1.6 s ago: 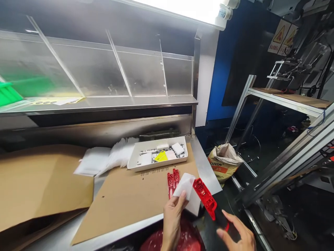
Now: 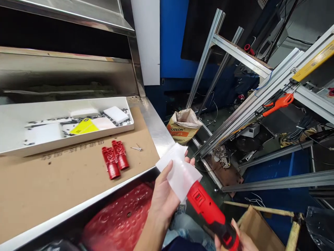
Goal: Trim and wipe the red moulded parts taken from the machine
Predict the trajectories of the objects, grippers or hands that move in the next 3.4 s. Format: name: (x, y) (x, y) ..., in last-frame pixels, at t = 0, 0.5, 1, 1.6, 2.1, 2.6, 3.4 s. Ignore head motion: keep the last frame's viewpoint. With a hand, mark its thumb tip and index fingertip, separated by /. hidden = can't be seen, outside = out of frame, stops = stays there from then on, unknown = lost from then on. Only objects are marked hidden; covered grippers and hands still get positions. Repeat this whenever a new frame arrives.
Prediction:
red and black moulded tool housing: hidden hidden (206, 217) (202, 209) (198, 204) (192, 212) (197, 200)
white foam sleeve: (178, 171) (169, 177) (167, 181) (172, 180) (175, 182) (172, 183) (178, 177)
left hand: (176, 163)/(184, 154) (162, 167)/(176, 158) (159, 171)/(173, 160) (169, 171)/(176, 161) (174, 172)/(178, 169) (170, 173)/(176, 170) (187, 180)/(194, 179)

